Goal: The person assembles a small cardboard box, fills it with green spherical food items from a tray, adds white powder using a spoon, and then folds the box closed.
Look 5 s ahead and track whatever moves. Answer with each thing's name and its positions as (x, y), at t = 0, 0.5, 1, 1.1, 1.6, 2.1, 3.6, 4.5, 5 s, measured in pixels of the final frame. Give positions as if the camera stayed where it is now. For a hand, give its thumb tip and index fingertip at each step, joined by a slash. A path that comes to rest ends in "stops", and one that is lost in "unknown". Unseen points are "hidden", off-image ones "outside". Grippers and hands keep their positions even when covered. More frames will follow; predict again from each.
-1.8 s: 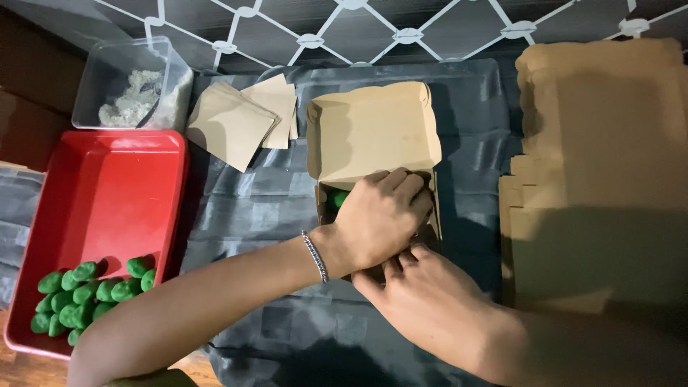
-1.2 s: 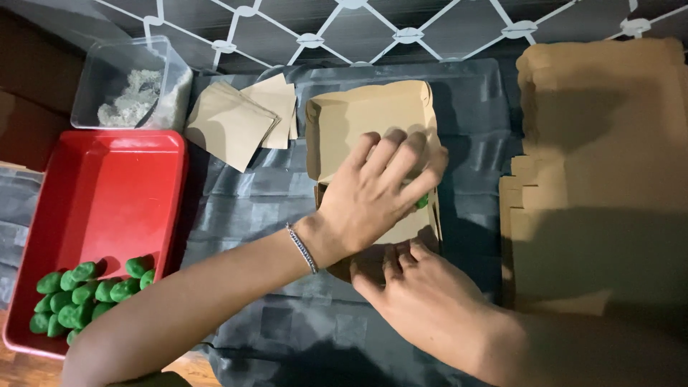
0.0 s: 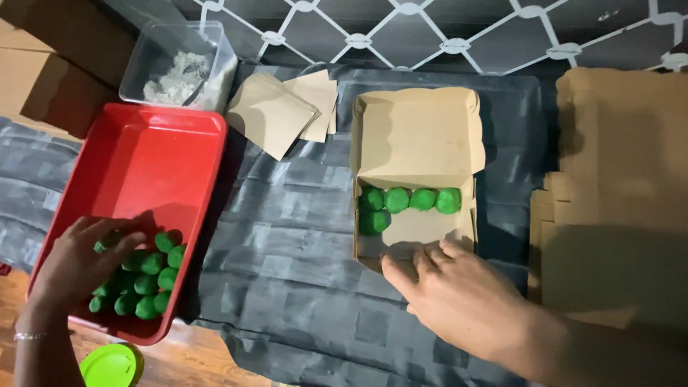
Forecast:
green dough ball: (167, 241) (159, 237) (357, 220) (402, 227) hidden hidden (405, 224) stops
green dough ball: (104, 243) (104, 243) (104, 243) (104, 243) (104, 243) (104, 243) (145, 217) hidden hidden
left hand: (143, 246)/(140, 226) (168, 249)/(156, 237) (362, 232)/(352, 209) (399, 236)/(398, 217) (411, 221)/(422, 212) (400, 231)/(399, 223) (156, 224)/(151, 215) (426, 228)/(446, 219) (427, 228)/(439, 225)
right hand: (412, 304)/(392, 258) (419, 295)/(391, 252) (430, 285)/(398, 257) (426, 283)/(402, 261) (428, 284)/(398, 256) (426, 283)/(398, 256) (416, 302)/(393, 257) (430, 287)/(404, 255) (423, 309)/(397, 256)

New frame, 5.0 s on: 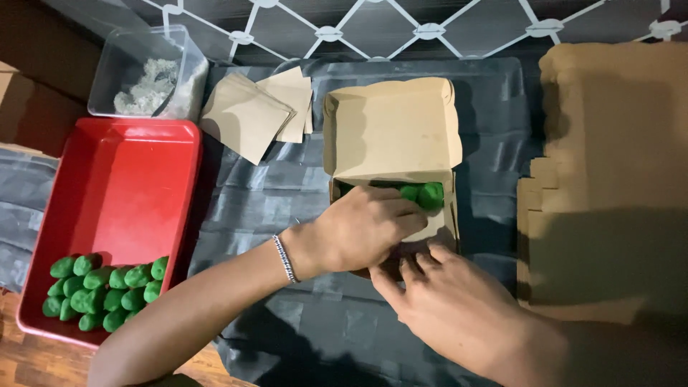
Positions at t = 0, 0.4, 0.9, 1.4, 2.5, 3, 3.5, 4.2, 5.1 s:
green dough ball: (86, 263) (86, 263) (86, 263) (86, 263) (86, 263) (75, 270) (187, 257) (444, 227) (436, 231)
left hand: (402, 231)/(414, 227) (409, 209)/(404, 218) (409, 236)/(416, 225) (401, 209)/(396, 217) (355, 198)/(350, 203) (86, 263)/(90, 254) (104, 242)/(81, 244) (430, 233)/(438, 213) (423, 232)/(433, 218)
right hand: (405, 313)/(375, 261) (403, 309)/(377, 259) (404, 303)/(377, 263) (408, 291)/(379, 261) (410, 298)/(373, 264) (402, 320)/(371, 262) (470, 248)/(435, 189) (505, 215)/(458, 186) (478, 248)/(453, 196)

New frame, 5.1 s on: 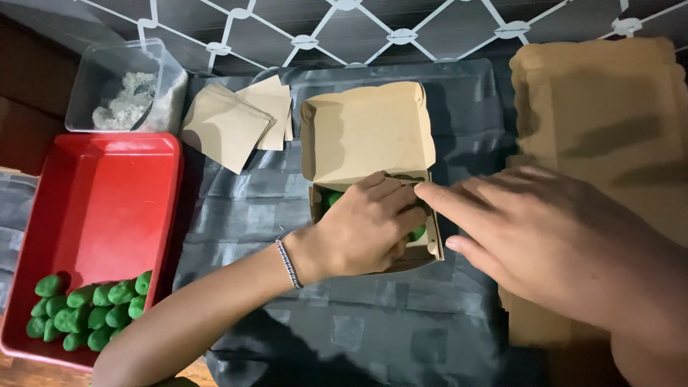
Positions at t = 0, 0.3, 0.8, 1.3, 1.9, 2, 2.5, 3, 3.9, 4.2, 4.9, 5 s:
small cardboard box: (371, 178) (368, 177) (367, 176) (369, 181) (369, 181) (375, 179) (376, 176) (377, 177) (370, 179) (372, 180) (328, 186) (302, 174)
brown paper sheet: (227, 129) (227, 129) (227, 129) (227, 129) (227, 129) (227, 129) (227, 129) (219, 107) (233, 132) (212, 130) stops
left hand: (405, 232)/(414, 218) (406, 226)/(405, 225) (411, 229)/(417, 214) (359, 165)/(355, 159) (420, 222)/(426, 218) (425, 220)/(422, 216) (361, 158)/(349, 143) (247, 127)/(237, 140) (219, 122)/(205, 110) (169, 131)/(165, 131) (269, 252)/(262, 254) (243, 244)/(238, 249)
right hand: (455, 245)/(429, 195) (446, 249)/(425, 198) (446, 251)/(424, 196) (472, 194)/(449, 162) (448, 213)/(470, 216) (450, 208)/(473, 217) (442, 238)/(449, 230) (444, 230)/(451, 230) (435, 244)/(432, 226) (432, 247)/(428, 223) (392, 263)/(374, 220) (378, 263)/(344, 193)

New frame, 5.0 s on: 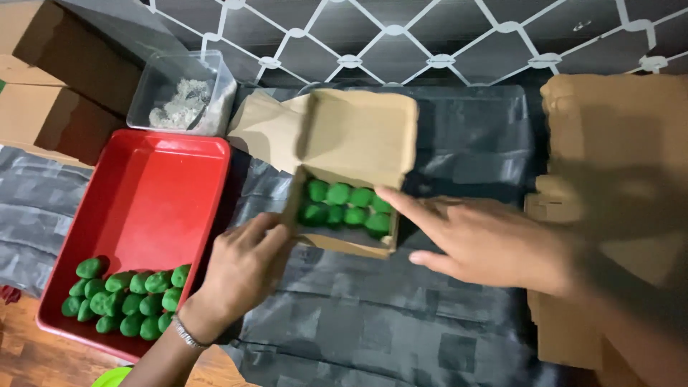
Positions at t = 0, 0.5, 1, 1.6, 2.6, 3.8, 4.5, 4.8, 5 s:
small cardboard box: (353, 176) (296, 181) (305, 176) (301, 172) (297, 180) stops
metal spoon: (198, 117) (198, 117) hidden hidden hidden (201, 93) (206, 87) (204, 92) (202, 90)
left hand: (288, 239)/(283, 243) (257, 258)/(242, 228) (263, 245)/(225, 210) (262, 250)/(227, 215) (261, 253)/(235, 220) (262, 254)/(226, 217) (261, 254)/(226, 217) (262, 255)/(220, 218) (260, 255)/(217, 218)
right hand: (414, 265)/(386, 198) (391, 260)/(368, 204) (216, 136)/(187, 128) (192, 130)/(177, 117) (199, 84)/(206, 101) (195, 85)/(205, 92) (221, 76)/(217, 83) stops

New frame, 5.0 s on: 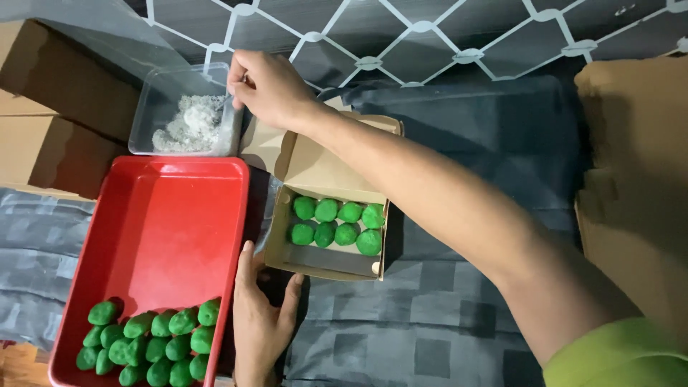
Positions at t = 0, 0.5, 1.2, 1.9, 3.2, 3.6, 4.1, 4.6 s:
metal spoon: (219, 105) (222, 103) (229, 98) (241, 107) (342, 255) (343, 278) (347, 279) (358, 278)
left hand: (298, 281)/(247, 245) (299, 282)/(249, 246) (298, 281)/(253, 248) (283, 281)/(256, 251) (284, 281)/(273, 258) stops
right hand: (239, 84)/(236, 93) (239, 85)/(239, 93) (253, 80)/(255, 87) (265, 87)/(274, 93) (367, 260)/(371, 262) (376, 293)/(377, 299) (381, 302)/(383, 304) (393, 306)/(397, 303)

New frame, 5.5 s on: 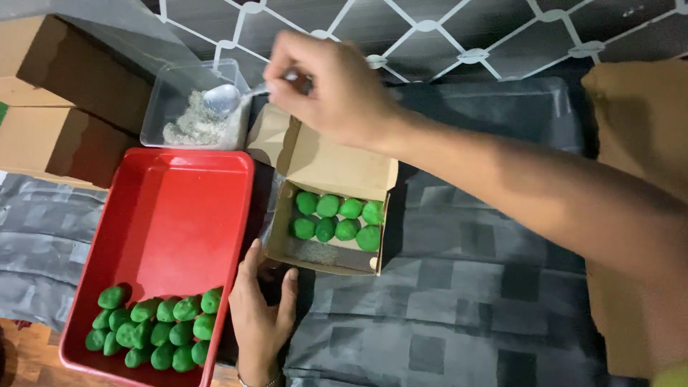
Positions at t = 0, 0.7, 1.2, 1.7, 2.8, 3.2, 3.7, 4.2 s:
metal spoon: (245, 95) (213, 114) (222, 91) (235, 92) (237, 100) (315, 182) (374, 234) (374, 274)
left hand: (293, 275)/(256, 242) (294, 274)/(235, 240) (294, 276)/(235, 243) (293, 276)/(237, 241) (291, 276)/(239, 241) (292, 280)/(235, 244) (295, 279)/(238, 245) (296, 280)/(241, 245)
right hand: (273, 84)/(280, 89) (229, 93)/(222, 101) (244, 73)/(240, 80) (259, 78)/(255, 82) (268, 87)/(273, 86) (368, 169)/(366, 168) (410, 226)/(404, 228) (402, 288)/(427, 312)

